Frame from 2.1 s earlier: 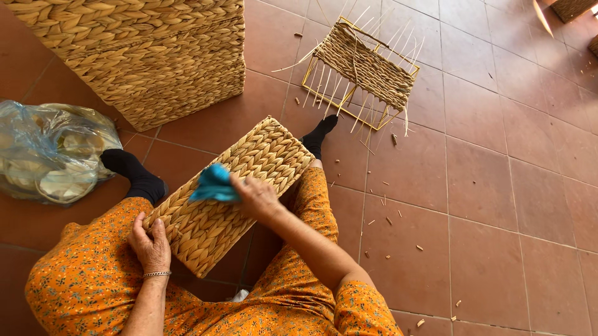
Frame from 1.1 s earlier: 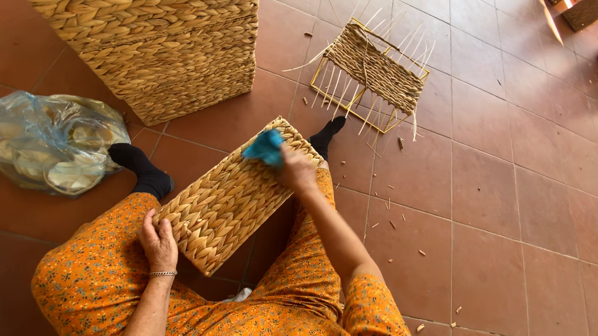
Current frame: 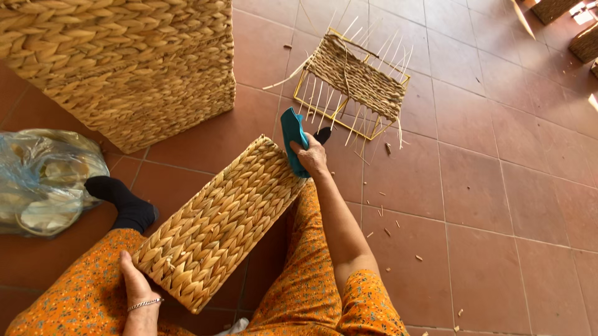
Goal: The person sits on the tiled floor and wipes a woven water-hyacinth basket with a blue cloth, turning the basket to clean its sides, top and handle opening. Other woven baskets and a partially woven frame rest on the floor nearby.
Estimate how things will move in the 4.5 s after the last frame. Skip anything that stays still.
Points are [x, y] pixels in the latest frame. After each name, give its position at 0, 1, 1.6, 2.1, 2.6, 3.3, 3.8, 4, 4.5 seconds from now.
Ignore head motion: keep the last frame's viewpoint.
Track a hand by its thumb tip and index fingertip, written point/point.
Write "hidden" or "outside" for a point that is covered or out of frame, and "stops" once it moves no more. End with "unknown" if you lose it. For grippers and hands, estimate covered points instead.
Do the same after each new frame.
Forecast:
small woven basket: [221, 222] [235, 219] [241, 214] stops
blue cloth: [294, 140] [323, 152] [198, 238] [255, 171] [253, 170] [192, 212] [245, 158] [166, 224] [265, 142]
left hand: [117, 244]/[137, 240] [173, 255]/[156, 247] [179, 242]/[161, 233] [176, 237]/[161, 228] [184, 237]/[168, 228] [186, 235]/[169, 227] [184, 234]/[167, 225] [181, 236]/[168, 225] [188, 235]/[170, 228]
right hand: [289, 143]/[299, 131] [320, 156]/[333, 145] [226, 246]/[216, 231] [270, 177]/[267, 168] [267, 175]/[272, 172] [218, 221]/[210, 216] [249, 171]/[252, 164] [193, 234]/[191, 228] [275, 147]/[274, 144]

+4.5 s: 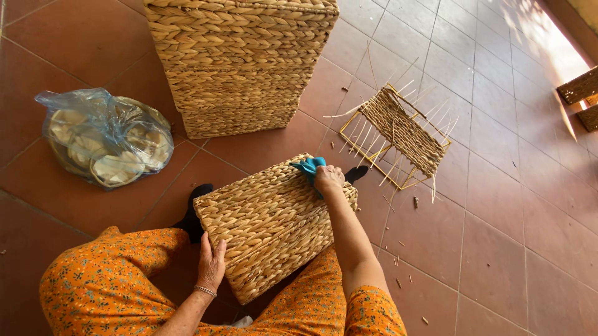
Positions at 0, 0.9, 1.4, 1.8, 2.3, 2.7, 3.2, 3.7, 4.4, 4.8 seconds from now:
blue cloth: [309, 168] [269, 194] [296, 185] [295, 184] [296, 183] [296, 183] [297, 183] [297, 181] [299, 181] [281, 186]
left hand: [225, 229]/[208, 219] [225, 227]/[207, 216] [223, 226]/[204, 215] [221, 226]/[201, 215] [221, 225]/[201, 215] [221, 225]/[201, 214] [222, 225]/[203, 215] [223, 224]/[205, 213] [219, 222]/[203, 213] [217, 221]/[204, 211]
right hand: [316, 175]/[316, 172] [277, 206]/[279, 201] [296, 196]/[302, 185] [294, 196]/[300, 184] [294, 195]/[300, 183] [294, 195]/[300, 183] [295, 196]/[300, 185] [296, 195]/[301, 184] [297, 195]/[303, 183] [284, 203]/[284, 194]

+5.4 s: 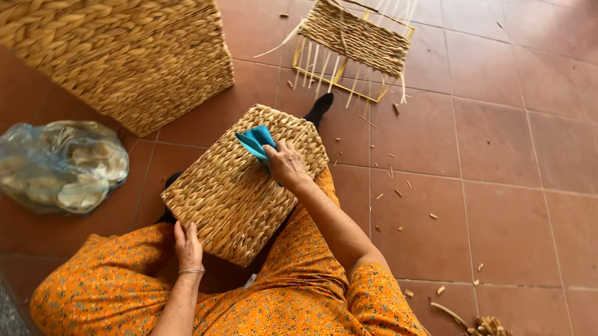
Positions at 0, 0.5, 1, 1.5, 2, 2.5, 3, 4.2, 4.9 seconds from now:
small woven basket: [245, 185] [246, 183] [243, 175] [250, 176] [245, 180] [248, 176] [247, 176] [250, 176] [254, 173]
blue cloth: [257, 143] [296, 183] [293, 178] [294, 194] [290, 185] [289, 173] [316, 149] [297, 104] [263, 134]
left hand: [191, 212]/[178, 207] [282, 167]/[282, 141] [352, 113]/[348, 94] [370, 95]/[370, 77] [327, 143]/[326, 115] [216, 193]/[179, 184] [208, 186]/[168, 191] [203, 191]/[182, 203] [202, 191]/[180, 203]
right hand: [265, 160]/[263, 147] [290, 186]/[299, 171] [284, 178]/[292, 160] [285, 190]/[294, 173] [284, 182]/[290, 167] [282, 175]/[288, 161] [311, 156]/[321, 142] [300, 123]/[302, 108] [279, 148]/[271, 137]

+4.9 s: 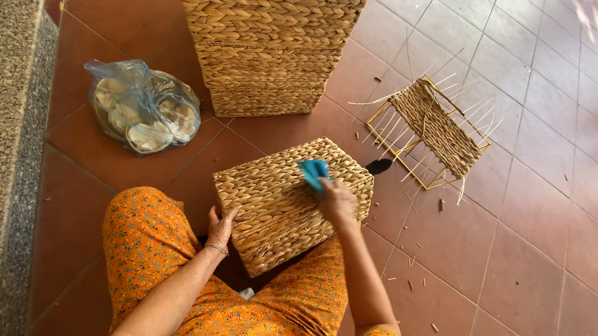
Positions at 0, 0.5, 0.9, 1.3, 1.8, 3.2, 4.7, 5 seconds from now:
small woven basket: [292, 203] [293, 200] [293, 203] [294, 202] [299, 187] [292, 176] [298, 195] [297, 196]
blue cloth: [315, 174] [224, 209] [309, 173] [272, 194] [359, 140] [384, 167] [278, 208] [279, 209]
left hand: [243, 196]/[215, 195] [243, 190]/[238, 188] [247, 193]/[245, 197] [243, 194]/[241, 199] [234, 157]/[240, 166] [253, 225]/[225, 179] [292, 216]/[277, 178] [292, 217]/[279, 178]
right hand: [322, 193]/[320, 179] [244, 233]/[235, 215] [312, 191]/[315, 175] [295, 210]/[280, 201] [357, 150]/[368, 130] [369, 175]/[389, 166] [524, 196]/[511, 204] outside

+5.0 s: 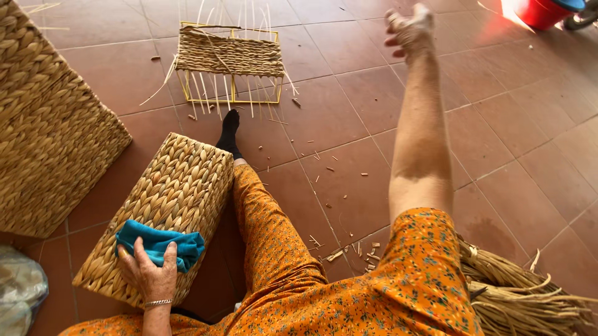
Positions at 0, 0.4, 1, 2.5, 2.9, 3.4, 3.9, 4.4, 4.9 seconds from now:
small woven basket: [163, 219] [154, 212] [149, 208] [150, 211] [148, 211] [149, 208] [143, 213] [115, 207] [115, 207]
blue cloth: [160, 244] [152, 241] [135, 230] [166, 160] [158, 171] [142, 194] [182, 145] [169, 165] [128, 229]
left hand: [178, 236]/[133, 225] [120, 250]/[63, 252] [112, 255]/[78, 262] [107, 251]/[73, 263] [108, 251]/[71, 256] [106, 257]/[76, 262] [108, 253]/[79, 248] [113, 257]/[109, 240] [118, 237]/[119, 228]
right hand: [379, 4]/outside [213, 150]/[205, 130] [167, 224]/[141, 207] [177, 173]/[173, 140] [173, 183]/[162, 155] [177, 190]/[148, 177] [195, 160]/[189, 128] [198, 176]/[181, 152] [176, 226]/[144, 214]

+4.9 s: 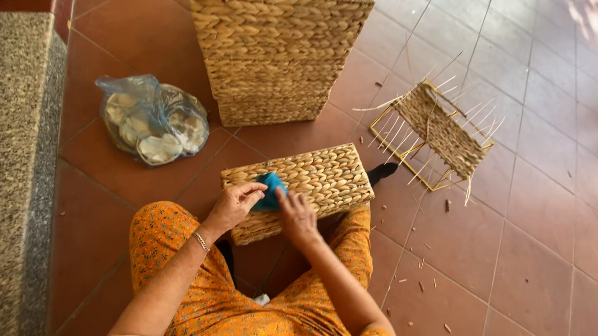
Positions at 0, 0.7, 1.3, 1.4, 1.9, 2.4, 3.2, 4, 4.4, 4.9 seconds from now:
small woven basket: [295, 189] [295, 189] [295, 195] [295, 194] [291, 191] [301, 193] [302, 211] [317, 204] [309, 213] [282, 219]
blue cloth: [268, 190] [333, 173] [264, 194] [240, 207] [366, 162] [230, 189] [383, 182] [369, 194] [298, 217] [339, 159]
left hand: [260, 191]/[266, 185] [342, 244]/[363, 225] [253, 211]/[215, 188] [250, 215]/[220, 195] [256, 208]/[223, 193] [269, 215]/[239, 176] [263, 246]/[232, 209] [249, 204]/[231, 210] [248, 161]/[259, 150] [257, 185]/[263, 181]
right hand: [285, 214]/[281, 187] [332, 191]/[350, 168] [274, 216]/[278, 191] [260, 228]/[256, 202] [364, 181]/[381, 156] [254, 207]/[245, 178] [374, 184]/[388, 172] [373, 208]/[382, 180] [305, 245]/[311, 205] [341, 185]/[354, 159]

